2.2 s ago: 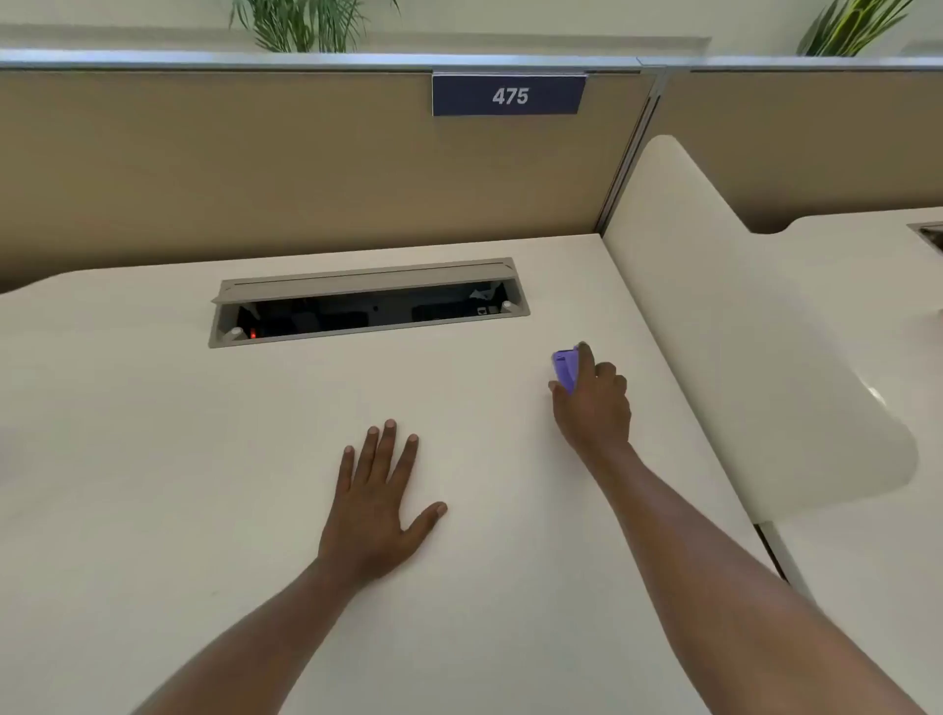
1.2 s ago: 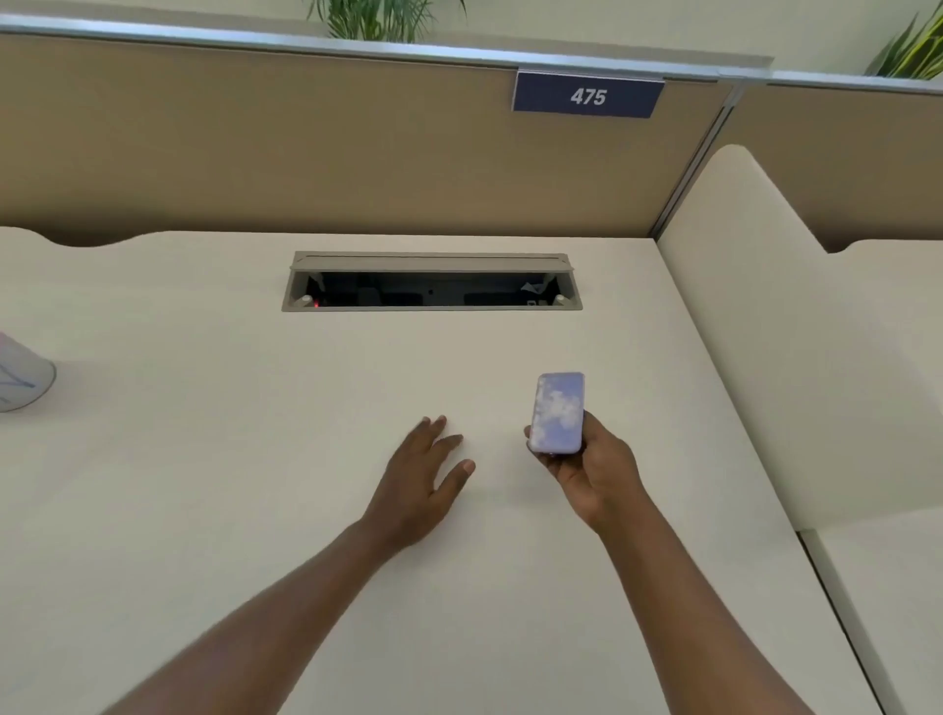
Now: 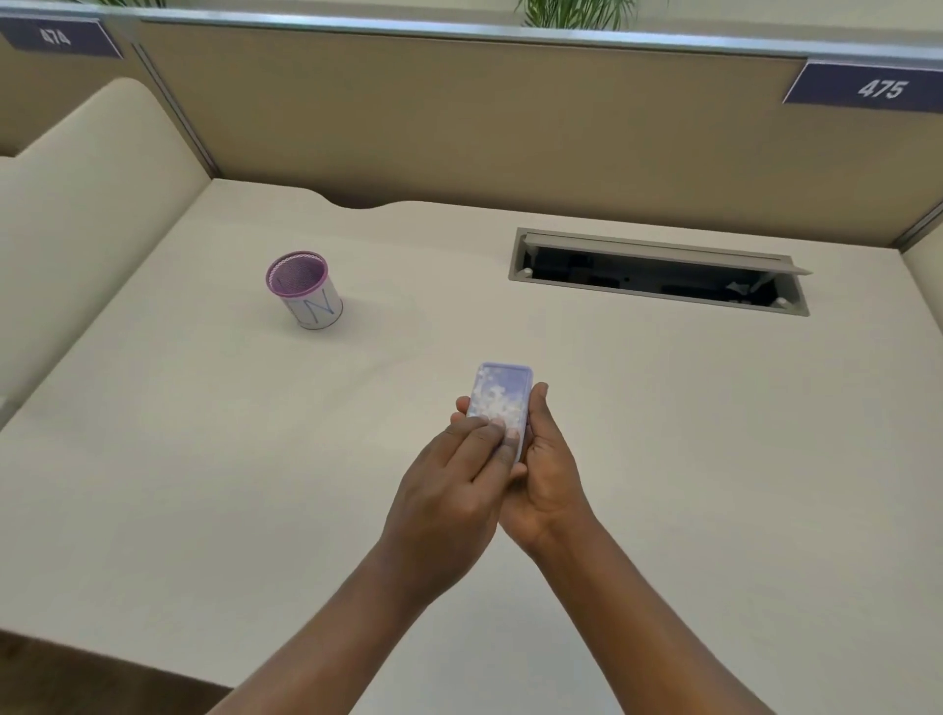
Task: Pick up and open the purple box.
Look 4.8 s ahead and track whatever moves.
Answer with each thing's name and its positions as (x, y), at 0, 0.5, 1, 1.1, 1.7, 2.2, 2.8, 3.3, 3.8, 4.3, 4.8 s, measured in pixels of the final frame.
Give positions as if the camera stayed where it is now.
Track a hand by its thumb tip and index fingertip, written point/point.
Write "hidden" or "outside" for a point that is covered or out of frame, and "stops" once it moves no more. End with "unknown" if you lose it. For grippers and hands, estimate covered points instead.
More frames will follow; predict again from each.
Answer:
purple box (hole punch): (500, 410) (499, 411) (498, 420) (499, 420) (500, 419) (502, 420) (500, 422) (503, 428) (510, 443) (512, 427) (529, 433)
translucent plastic lid: (500, 405) (500, 409) (499, 418) (499, 419) (501, 418) (502, 419) (499, 421) (502, 422) (494, 407) (422, 375) (447, 435)
white paper particles: (497, 402) (496, 407) (495, 412) (495, 413) (496, 411) (498, 414) (497, 419) (502, 425) (505, 424) (508, 424) (526, 430)
left hand: (499, 451)/(496, 433) (500, 452)/(503, 434) (454, 462)/(476, 438) (453, 463)/(477, 440) (457, 461)/(480, 443) (477, 465)/(482, 441) (507, 472)/(476, 371) (515, 479)/(487, 384) (505, 445)/(477, 374) (377, 367)/(441, 353) (438, 421)/(446, 430)
right hand: (535, 385)/(465, 400) (530, 388)/(468, 402) (526, 396)/(479, 403) (524, 396)/(478, 405) (523, 394)/(476, 401) (522, 394)/(475, 401) (516, 390)/(467, 402) (515, 391)/(470, 401) (523, 395)/(480, 393) (535, 399)/(486, 407) (546, 407)/(499, 416)

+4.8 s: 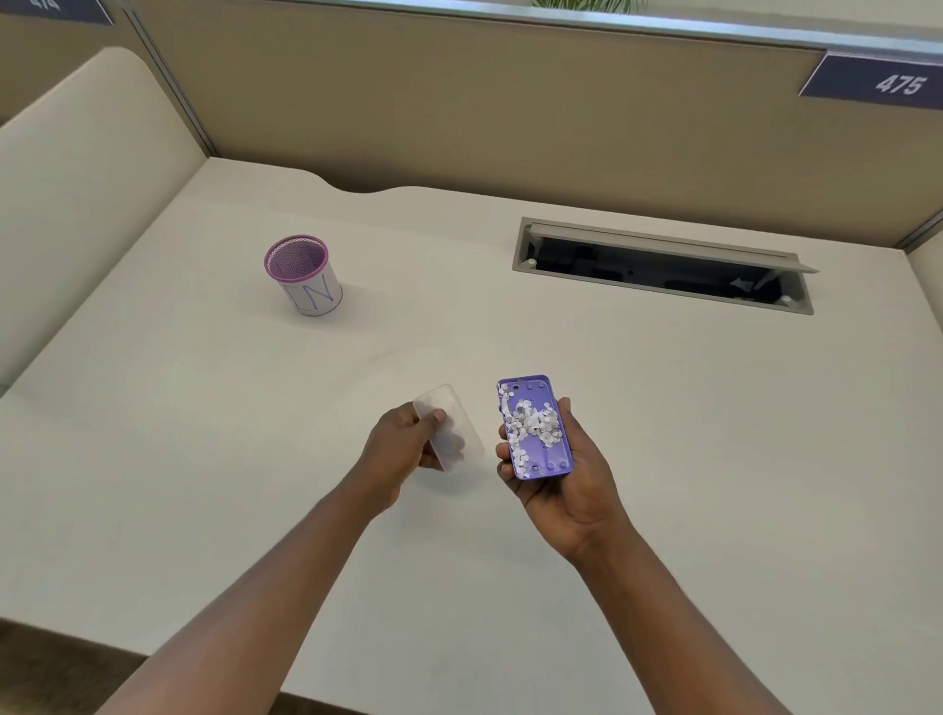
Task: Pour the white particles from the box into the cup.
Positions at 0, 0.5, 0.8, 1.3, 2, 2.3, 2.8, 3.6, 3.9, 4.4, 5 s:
purple box (hole punch): (533, 427) (520, 417) (499, 403) (429, 348) (333, 268) (300, 234) (287, 214) (263, 216) (261, 220) stops
translucent plastic lid: (448, 427) (445, 446) (458, 443) stops
white paper particles: (530, 425) (518, 416) (499, 403) (434, 350) (340, 273) (305, 239) (290, 217) (267, 218) (265, 225) (290, 248) (292, 248)
left hand: (439, 413)/(447, 422) (440, 427)/(414, 447) (424, 401)/(414, 420) (368, 325)/(419, 332) (276, 250)/(330, 243) (243, 213)/(290, 216) (233, 190)/(270, 208) (212, 197)/(243, 208) (216, 196)/(236, 216) (221, 196)/(243, 223) (232, 198)/(248, 213)
right hand: (551, 402)/(504, 410) (538, 393)/(492, 403) (518, 379)/(474, 390) (445, 325)/(409, 338) (336, 262)/(321, 264) (314, 240)/(293, 240) (307, 220)/(290, 224) (304, 215)/(292, 223) (320, 224)/(313, 232) stops

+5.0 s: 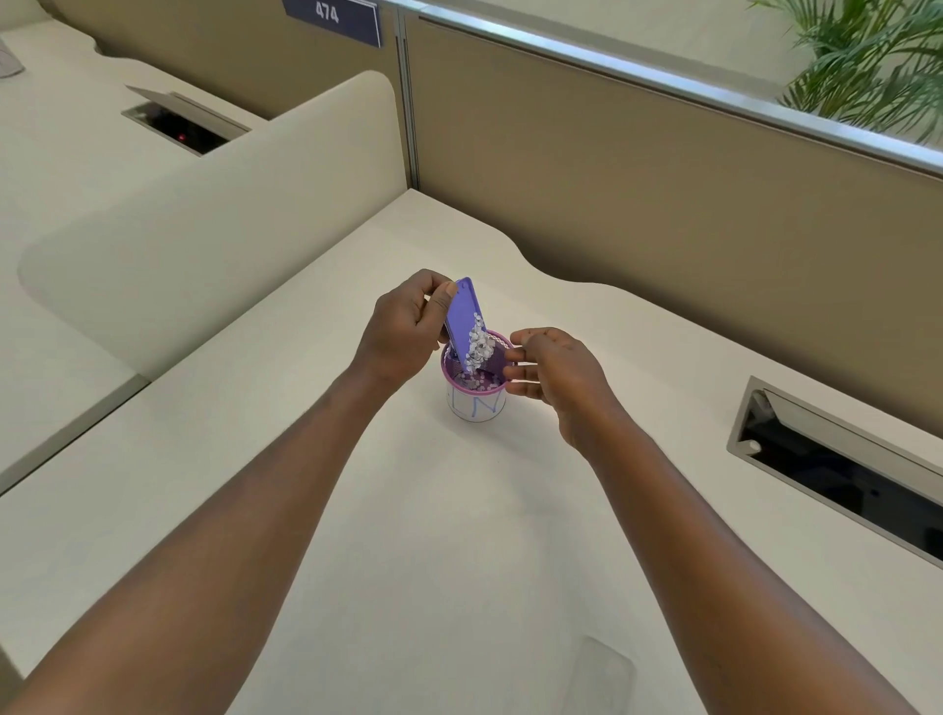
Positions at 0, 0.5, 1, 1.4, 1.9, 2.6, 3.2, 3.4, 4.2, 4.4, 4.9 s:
white paper particles: (479, 349) (480, 352) (478, 355) (477, 357) (477, 368) (478, 382) stops
left hand: (443, 284)/(450, 302) (450, 290)/(452, 303) (454, 292)/(456, 301) (455, 285)/(457, 295) (452, 284)/(452, 294) (458, 316)/(456, 307) (454, 303)/(452, 298) (457, 305)/(454, 301) (458, 318)/(456, 304) (464, 333)/(460, 320) (462, 334)/(456, 321)
right hand: (528, 344)/(512, 343) (526, 344)/(511, 345) (481, 354)/(467, 324) (483, 359)/(475, 313) (474, 365)/(467, 311) (519, 382)/(510, 353) (508, 379)/(495, 337) (508, 375)/(497, 340) (520, 363)/(502, 339) (515, 361)/(501, 335) (492, 384)/(497, 339)

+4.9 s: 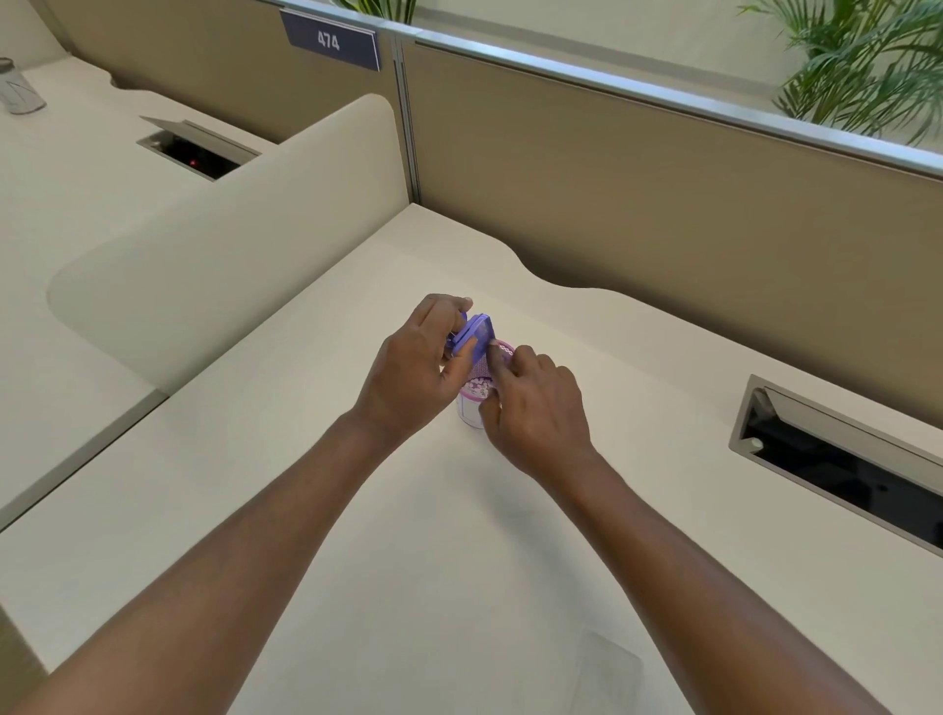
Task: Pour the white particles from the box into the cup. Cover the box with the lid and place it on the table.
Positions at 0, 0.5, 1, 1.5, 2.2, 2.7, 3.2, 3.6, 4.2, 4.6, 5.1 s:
purple box (hole punch): (473, 338) (474, 335) (503, 372) (497, 378) (446, 340) (512, 475) (686, 701) outside outside outside outside
translucent plastic lid: (607, 678) (607, 678) (607, 678) (607, 678) (607, 678) (607, 678) (599, 665) (593, 654) (597, 645) (674, 680) outside
left hand: (463, 341)/(456, 329) (464, 337)/(458, 324) (475, 394)/(487, 379) (469, 402)/(482, 388) (407, 329)/(404, 339) (466, 439)/(475, 454) (648, 585)/(651, 592) outside/(593, 670) (607, 705)/outside outside outside
right hand: (493, 389)/(497, 345) (496, 392)/(499, 375) (521, 382)/(525, 375) (511, 394)/(512, 370) (538, 371)/(531, 373) (568, 446)/(525, 470) (736, 679)/(652, 652) outside/(770, 711) outside outside outside

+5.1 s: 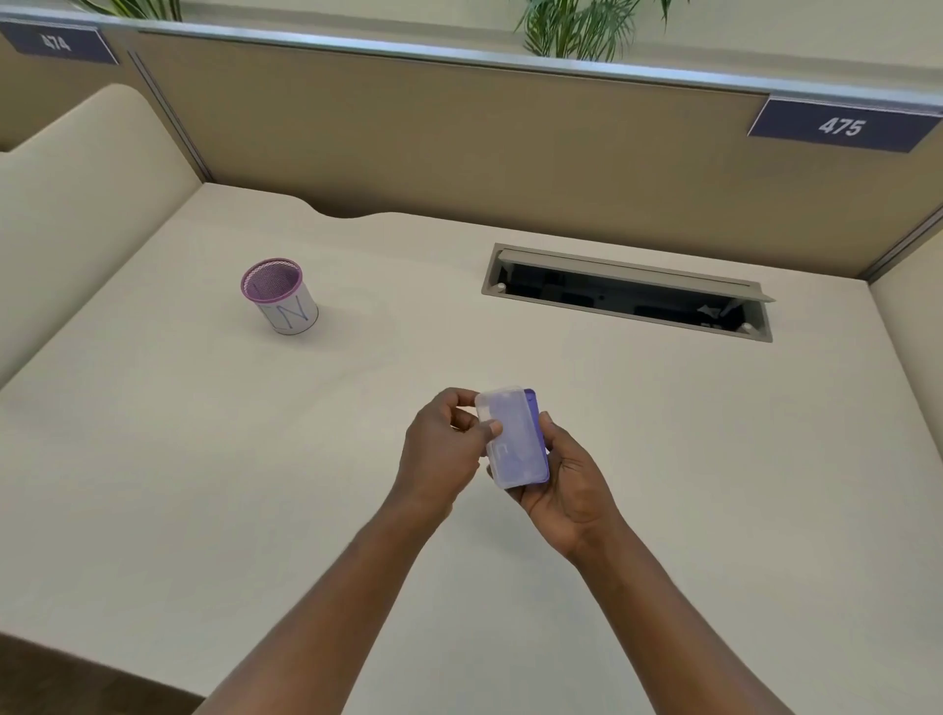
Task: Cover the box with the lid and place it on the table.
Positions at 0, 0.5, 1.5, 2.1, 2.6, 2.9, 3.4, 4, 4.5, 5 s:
purple box (hole punch): (520, 438) (516, 441) (511, 434) (514, 431) (513, 437) (507, 445) (511, 443) (507, 433) (495, 423) (494, 430)
left hand: (490, 422)/(486, 405) (496, 422)/(487, 391) (521, 408)/(470, 379) (474, 402)/(478, 412) (482, 392)/(499, 383) (482, 393)/(492, 401) (469, 405)/(485, 416) (463, 409)/(480, 412) (443, 420)/(458, 419) (442, 436)/(456, 433)
right hand: (534, 418)/(507, 413) (537, 418)/(515, 402) (527, 415)/(509, 394) (532, 412)/(508, 392) (525, 409)/(499, 397) (514, 416)/(496, 407) (514, 416)/(513, 424) (507, 422)/(505, 415) (536, 403)/(513, 396) (531, 405)/(515, 395)

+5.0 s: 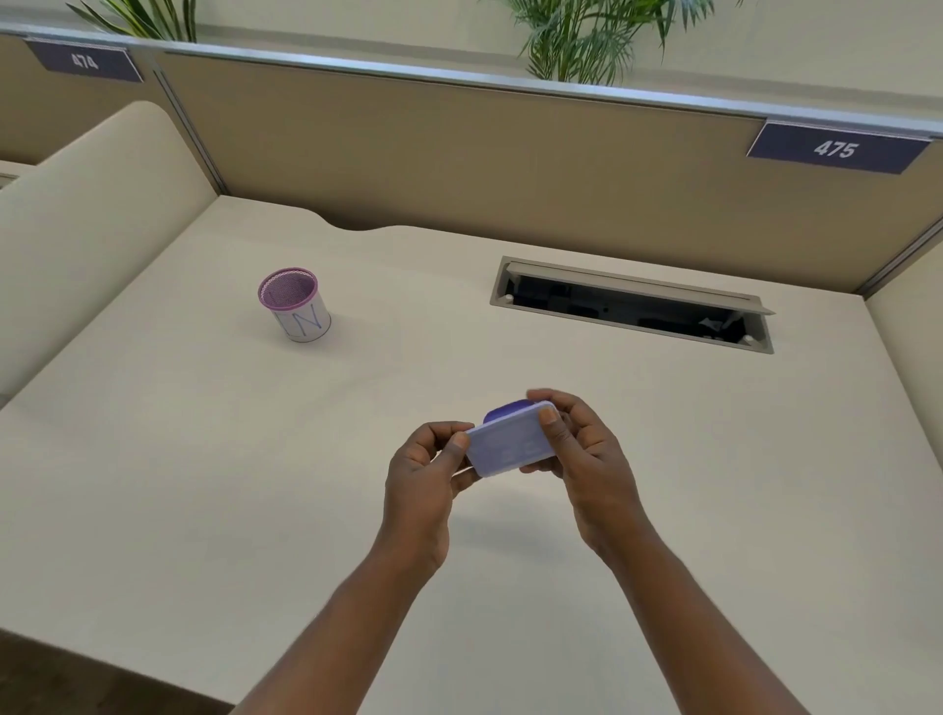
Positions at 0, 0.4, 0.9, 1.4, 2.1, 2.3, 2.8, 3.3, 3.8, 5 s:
purple box (hole punch): (510, 432) (520, 445) (513, 458) (516, 465) (500, 431) (497, 428) (502, 418) (501, 418) (505, 417) (638, 449)
translucent plastic lid: (513, 439) (523, 448) (513, 461) (516, 468) (500, 432) (497, 429) (502, 418) (501, 418) (505, 417) hidden
left hand: (458, 439)/(472, 436) (475, 451)/(479, 438) (487, 422)/(498, 426) (484, 432)/(490, 428) (457, 411)/(467, 406) (453, 407)/(462, 402) (454, 409)/(458, 403) (456, 427)/(458, 426) (456, 430)/(460, 415) (616, 488)/(629, 453)
right hand: (546, 408)/(530, 399) (545, 419)/(550, 417) (530, 426)/(541, 425) (537, 424)/(532, 429) (544, 429)/(533, 429) (541, 436)/(532, 435) (548, 426)/(541, 428) (544, 423)/(538, 396) (551, 430)/(548, 391) (649, 427)/(650, 404)

